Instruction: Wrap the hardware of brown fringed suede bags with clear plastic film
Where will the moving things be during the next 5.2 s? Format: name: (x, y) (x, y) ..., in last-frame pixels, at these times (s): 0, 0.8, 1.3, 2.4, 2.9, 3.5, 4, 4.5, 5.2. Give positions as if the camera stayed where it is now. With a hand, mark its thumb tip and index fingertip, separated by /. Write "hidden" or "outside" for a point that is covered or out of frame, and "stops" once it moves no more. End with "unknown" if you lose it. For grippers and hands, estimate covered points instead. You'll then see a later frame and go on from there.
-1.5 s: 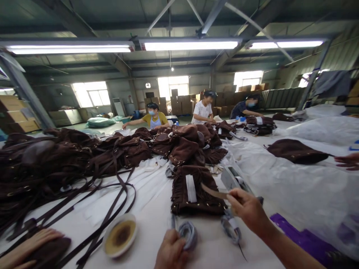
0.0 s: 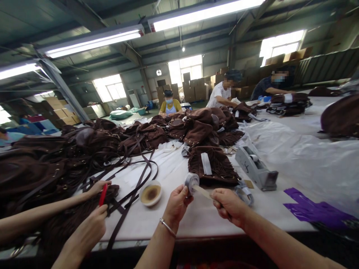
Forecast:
coiled strap wrapped in film: (192, 183) (192, 184) (193, 183) (196, 184) (194, 184) (201, 186) (206, 189) (207, 192) (205, 192)
tan cardboard strip: (203, 192) (203, 193) (207, 196) (207, 185) (205, 190) (203, 188) stops
left hand: (188, 187)/(191, 187) (190, 188)/(193, 189) (191, 189)/(193, 193) (196, 191)/(196, 200) (191, 187)/(194, 189) (199, 195)/(201, 200) (204, 199)/(208, 201) (205, 201)/(208, 202) (203, 200)/(205, 200)
right hand: (210, 195)/(215, 199) (206, 195)/(208, 201) (204, 197)/(205, 196) (210, 181)/(209, 184) (209, 192)/(213, 202) (209, 197)/(204, 197) (211, 196)/(209, 193) (210, 195)/(211, 195) (211, 198)/(210, 196)

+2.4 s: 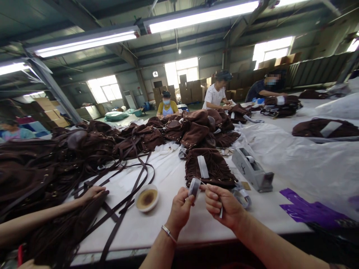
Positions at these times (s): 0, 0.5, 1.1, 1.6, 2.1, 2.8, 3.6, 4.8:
coiled strap wrapped in film: (194, 188) (191, 188) (199, 190) (204, 193) (205, 196) (203, 196) (200, 195) (204, 200)
tan cardboard strip: (205, 189) (203, 194) (201, 192) (199, 191) (200, 192) (199, 193) (206, 203) hidden
small white wrapping strip: (220, 211) hidden hidden hidden hidden hidden hidden (204, 197)
left hand: (194, 196)/(194, 205) (189, 192)/(191, 193) (197, 199)/(199, 204) (202, 203)/(206, 206) (203, 206)/(206, 206) (201, 205)/(203, 205) (199, 202)/(197, 207) (206, 206)/(209, 211)
right hand: (208, 185)/(207, 188) (207, 196)/(211, 206) (207, 201)/(202, 201) (209, 200)/(207, 197) (208, 199)/(209, 198) (209, 202)/(208, 200) (217, 222)/(210, 201) (206, 197)/(203, 192)

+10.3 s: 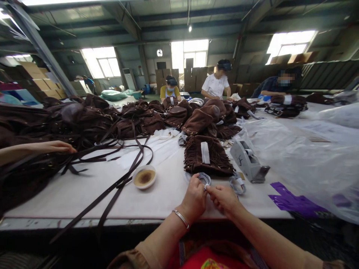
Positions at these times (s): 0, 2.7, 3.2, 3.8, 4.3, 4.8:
left hand: (206, 191)/(208, 194) (213, 175)/(215, 178) unknown

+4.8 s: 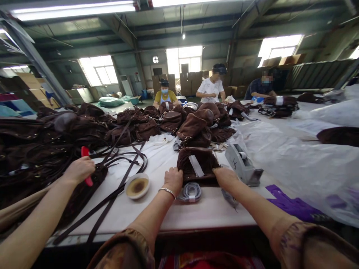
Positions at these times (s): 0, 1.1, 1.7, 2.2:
right hand: (220, 177)/(214, 175) (213, 177)/(212, 179) (200, 182)/(196, 182) (191, 181)/(189, 181)

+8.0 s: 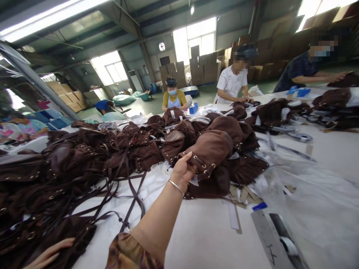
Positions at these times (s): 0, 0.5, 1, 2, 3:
brown fringed suede bag with eyelets: (209, 152) (219, 206) (219, 202) outside (209, 253)
left hand: (192, 153)/(193, 152) (238, 251)/(239, 242) (199, 236)/(198, 217) outside outside

